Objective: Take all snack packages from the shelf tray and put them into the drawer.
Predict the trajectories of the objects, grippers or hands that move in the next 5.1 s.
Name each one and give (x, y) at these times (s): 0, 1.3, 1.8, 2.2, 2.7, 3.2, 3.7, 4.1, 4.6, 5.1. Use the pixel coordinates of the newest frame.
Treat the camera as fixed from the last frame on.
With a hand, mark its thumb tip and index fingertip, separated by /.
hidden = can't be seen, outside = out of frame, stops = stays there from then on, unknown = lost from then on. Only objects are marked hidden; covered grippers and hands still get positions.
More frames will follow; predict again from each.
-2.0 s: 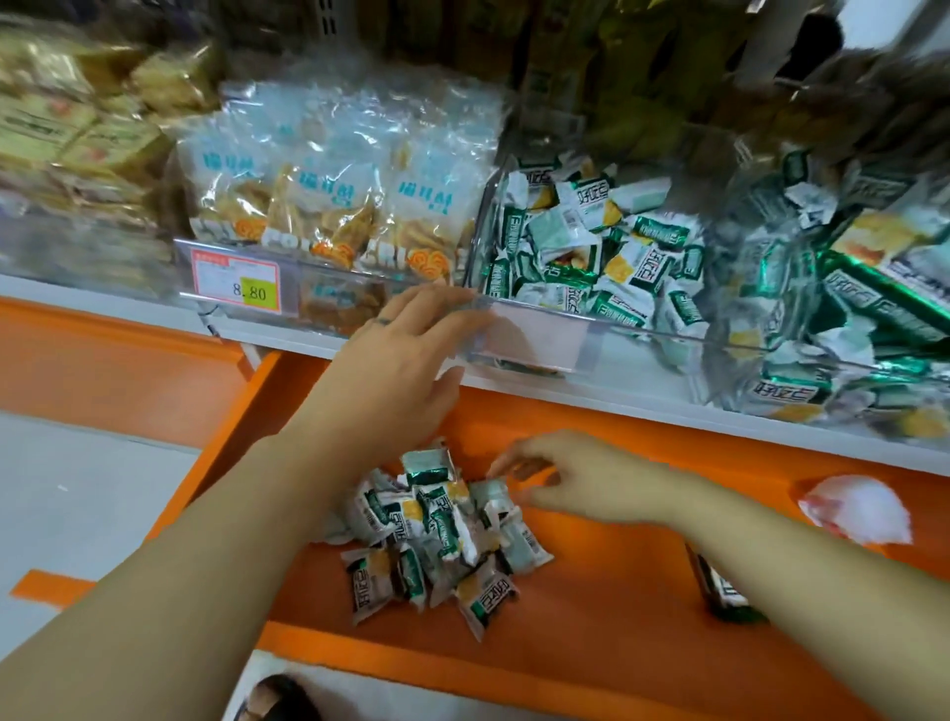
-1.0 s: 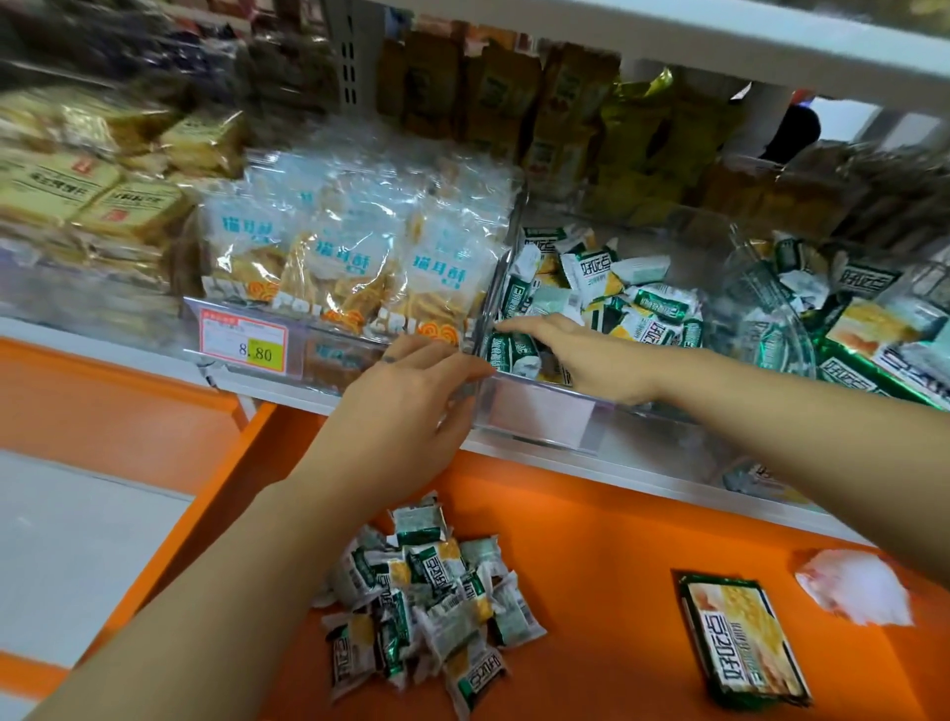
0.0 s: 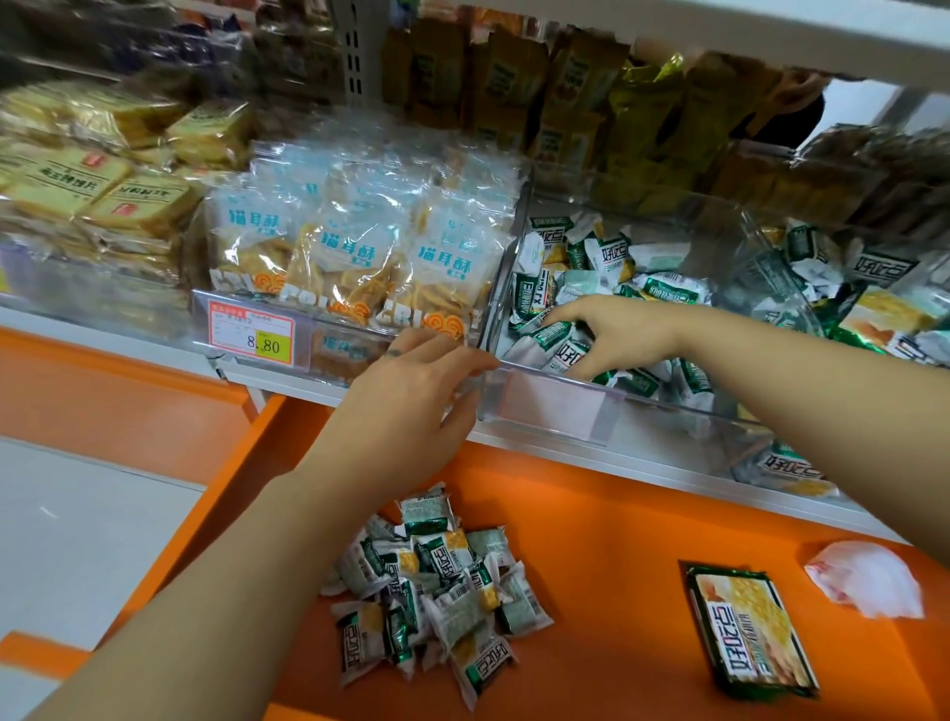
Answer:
handful of small green-white snack packets: (552, 342) (453, 583) hidden hidden hidden hidden hidden hidden hidden hidden
handful of small green-white snack packets: (651, 337) (651, 337) (651, 337) (651, 337) (675, 367) (678, 375) (671, 382) (672, 379) (710, 317) (461, 541)
left hand: (474, 386)/(490, 364) (445, 399)/(466, 364) (510, 424)/(522, 398) (701, 367)/(708, 316) (669, 386)/(693, 331) (676, 399)/(712, 347) (667, 406)/(700, 379) (669, 396)/(688, 357) (712, 353)/(742, 283) (463, 561)/(482, 521)
right hand: (562, 371)/(535, 323) (442, 574)/(430, 514) (742, 475)/(726, 434) (805, 375)/(802, 314) (804, 377)/(805, 311) (803, 379)/(803, 313) (801, 377)/(800, 314) (803, 379)/(808, 312) (803, 371)/(803, 313) (714, 427)/(724, 416)

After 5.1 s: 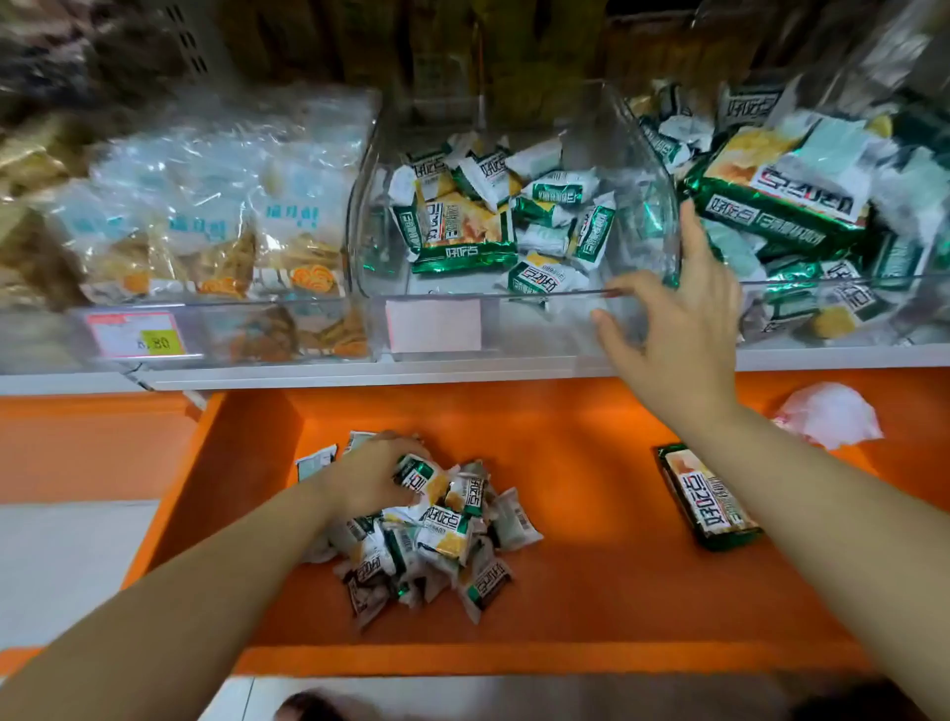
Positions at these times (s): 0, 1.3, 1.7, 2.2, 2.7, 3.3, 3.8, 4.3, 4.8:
handful of small green-white snack packets: (543, 277) (543, 277) (551, 283) (431, 157) (305, 268) (322, 229) (325, 241) (298, 368) (338, 463)
bunch of small green-white snack packets: (567, 208) (567, 208) (567, 208) (567, 208) (542, 207) (543, 204) (541, 178) (489, 173) (433, 487)
left hand: (422, 495)/(436, 457) (578, 265)/(577, 226) (566, 306)/(561, 268) (473, 166)/(450, 124) (310, 235)/(297, 200) (346, 216)/(325, 171) (357, 230)/(336, 179) (334, 367)/(318, 310) (369, 477)/(363, 443)
right hand: (599, 305)/(611, 293) (657, 200)/(656, 167) (660, 206)/(662, 162) (590, 171)/(580, 149) (531, 227)/(530, 142) (542, 228)/(517, 150) (533, 209)/(509, 112) (484, 231)/(451, 66) (427, 514)/(400, 436)

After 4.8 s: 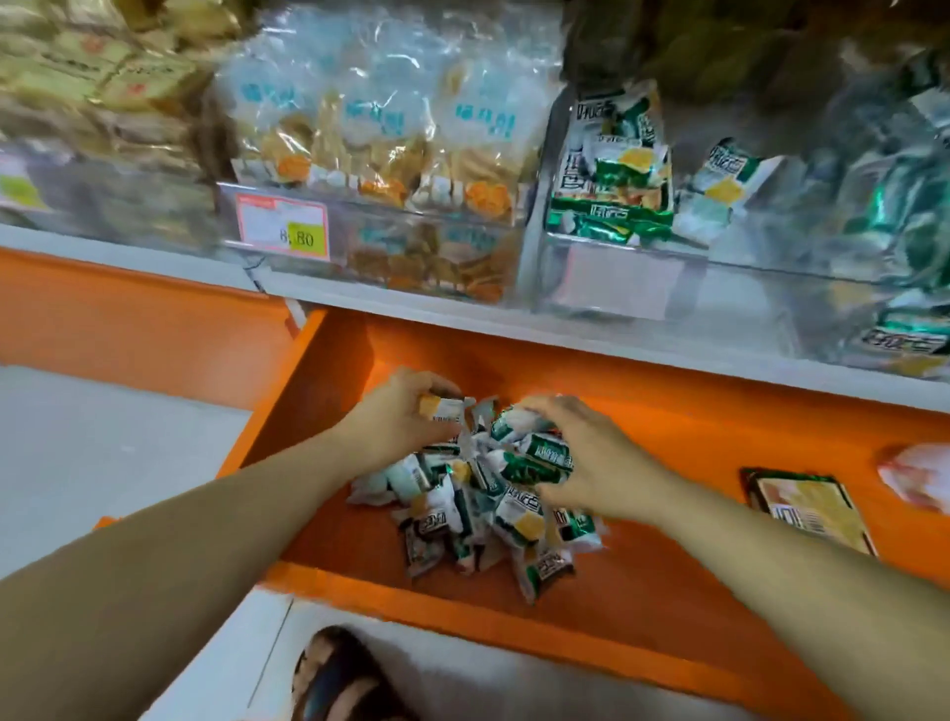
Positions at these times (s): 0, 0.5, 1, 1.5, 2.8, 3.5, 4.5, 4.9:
handful of small green-white snack packets: (442, 410) (468, 416) hidden hidden hidden hidden hidden hidden
few small green-white snack packets: hidden (601, 228) (601, 228) (593, 232) (678, 209) (553, 492) stops
left hand: (476, 432)/(466, 396) (482, 425)/(495, 400) (553, 252)/(561, 205) (527, 209)/(550, 179) (517, 225)/(540, 199) (514, 230)/(539, 204) (516, 158)/(545, 127) (525, 166)/(553, 130)
right hand: (528, 485)/(511, 396) (520, 465)/(503, 408) (702, 239)/(691, 203) (595, 265)/(565, 224) (696, 267)/(642, 160) (566, 435)/(535, 382) (601, 163)/(601, 93) (620, 195)/(597, 117)

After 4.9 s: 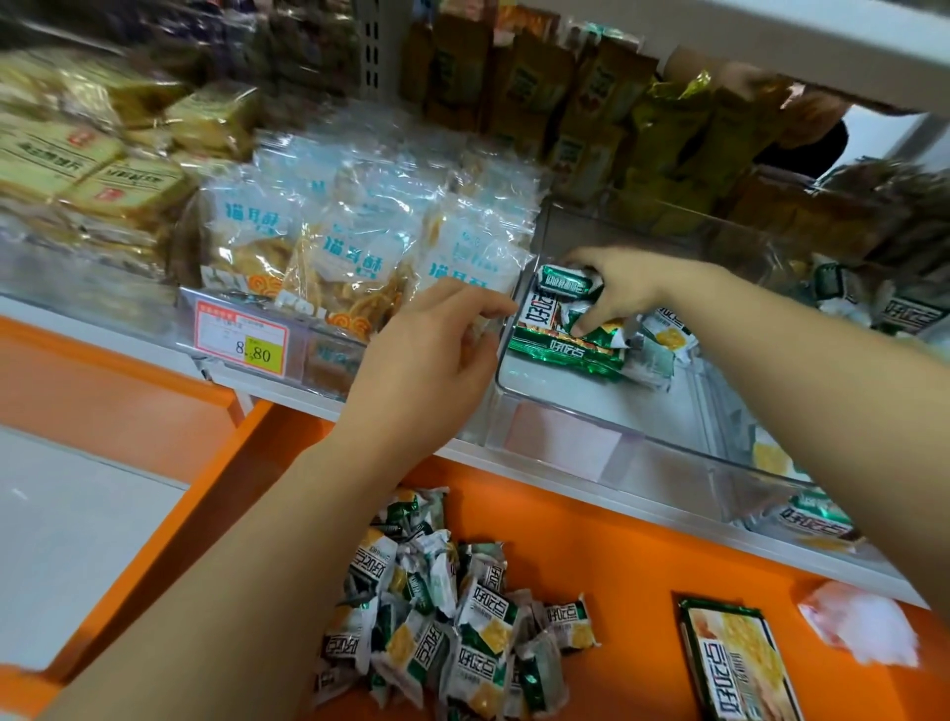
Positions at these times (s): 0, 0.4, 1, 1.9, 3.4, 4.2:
bunch of small green-white snack packets: (576, 294) (582, 329) (590, 348) (609, 625) (526, 657) hidden
large green cracker pack: (568, 333) (568, 333) (568, 333) (568, 333) (566, 309) (948, 301)
left hand: (487, 327)/(517, 299) (487, 329)/(521, 298) (499, 360)/(530, 335) (467, 415)/(496, 384) (487, 372)/(508, 373) (688, 342)/(691, 332)
right hand: (577, 335)/(563, 259) (570, 357)/(542, 293) (570, 377)/(547, 284) (598, 689)/(537, 561) (592, 333)/(583, 296) outside

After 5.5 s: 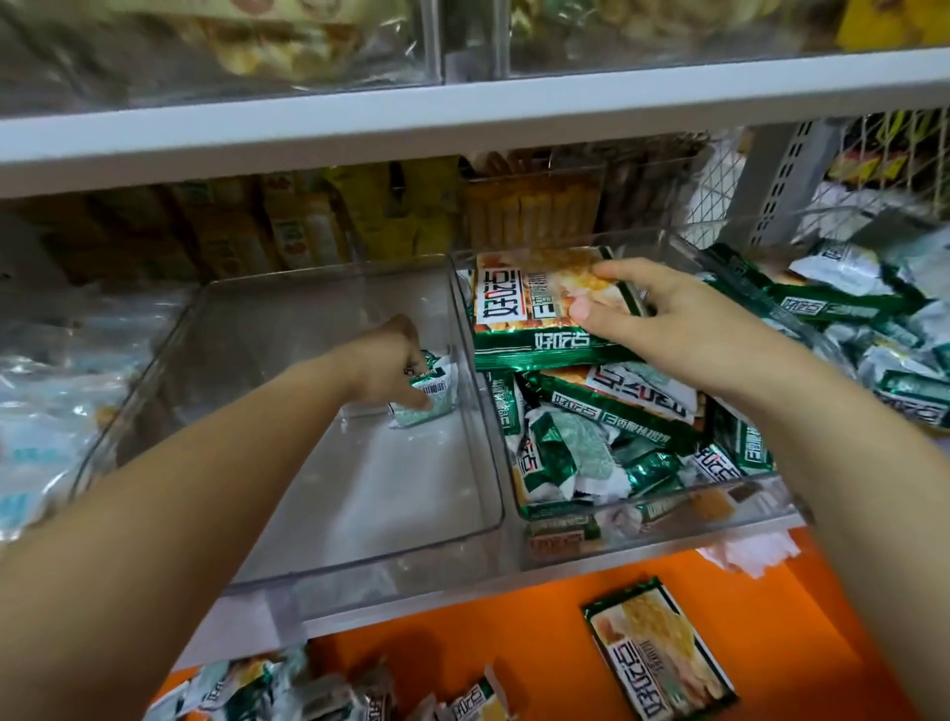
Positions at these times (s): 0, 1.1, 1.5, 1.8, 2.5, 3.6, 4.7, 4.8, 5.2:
large green cracker pack: (549, 305) (779, 560) (681, 657) (659, 622) (667, 622) stops
pair of small green-white snack packets: (423, 387) outside outside outside hidden hidden hidden hidden hidden
handful of small pale green snack packets: hidden (651, 341) (651, 341) (651, 341) (651, 341) (649, 357) (701, 391) (703, 393) (696, 398)
left hand: (430, 400)/(417, 369) outside/(464, 718) outside outside (503, 595)/(517, 564) (607, 490)/(570, 401) (576, 481)/(610, 405) (582, 486)/(610, 410) (570, 492)/(605, 420)
right hand: (573, 295)/(586, 252) outside/(882, 497) (720, 674)/(709, 622) (700, 664)/(700, 621) (731, 496)/(719, 492) (642, 395)/(622, 318) (687, 427)/(682, 345) (687, 427)/(683, 343) (681, 436)/(676, 347)

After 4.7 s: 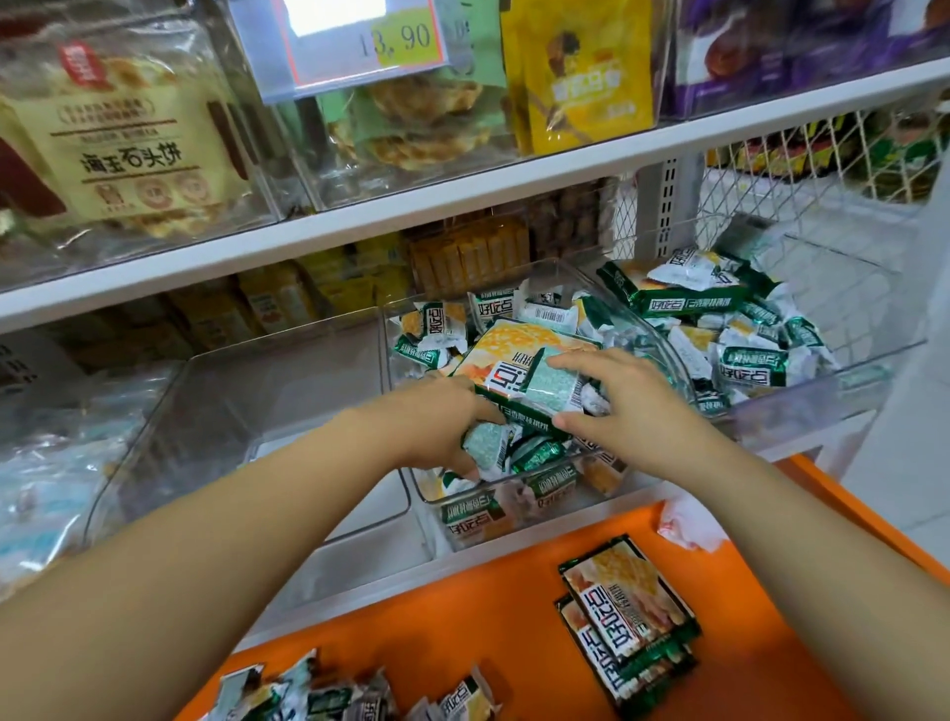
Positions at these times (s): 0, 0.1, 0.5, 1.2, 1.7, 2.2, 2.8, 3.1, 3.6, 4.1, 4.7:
handful of small pale green snack packets: (487, 444) (489, 443) (490, 453) (465, 405) (310, 697) outside hidden hidden hidden hidden hidden
handful of small pale green snack packets: (561, 385) (563, 386) (560, 391) (560, 376) (424, 697) outside hidden hidden hidden hidden hidden
large green cracker pack: (517, 372) (517, 372) (517, 372) (517, 372) (517, 372) (517, 372) (517, 372) (517, 372) (533, 370) (525, 378) (644, 388)
left hand: (480, 471)/(509, 407) (486, 475)/(513, 412) (482, 482)/(513, 421) (457, 432)/(492, 363) outside/(320, 639) outside (381, 583)/(407, 551) (497, 440)/(508, 371) (502, 390)/(514, 381) (517, 380)/(460, 352) (582, 373)/(570, 339)
right hand: (549, 414)/(541, 351) (548, 414)/(542, 350) (546, 421)/(538, 354) (549, 407)/(537, 340) outside/(374, 678) outside/(301, 719) (475, 588)/(448, 556) (657, 487)/(648, 420) (668, 414)/(658, 385) (606, 428)/(598, 411) (725, 383)/(709, 341)

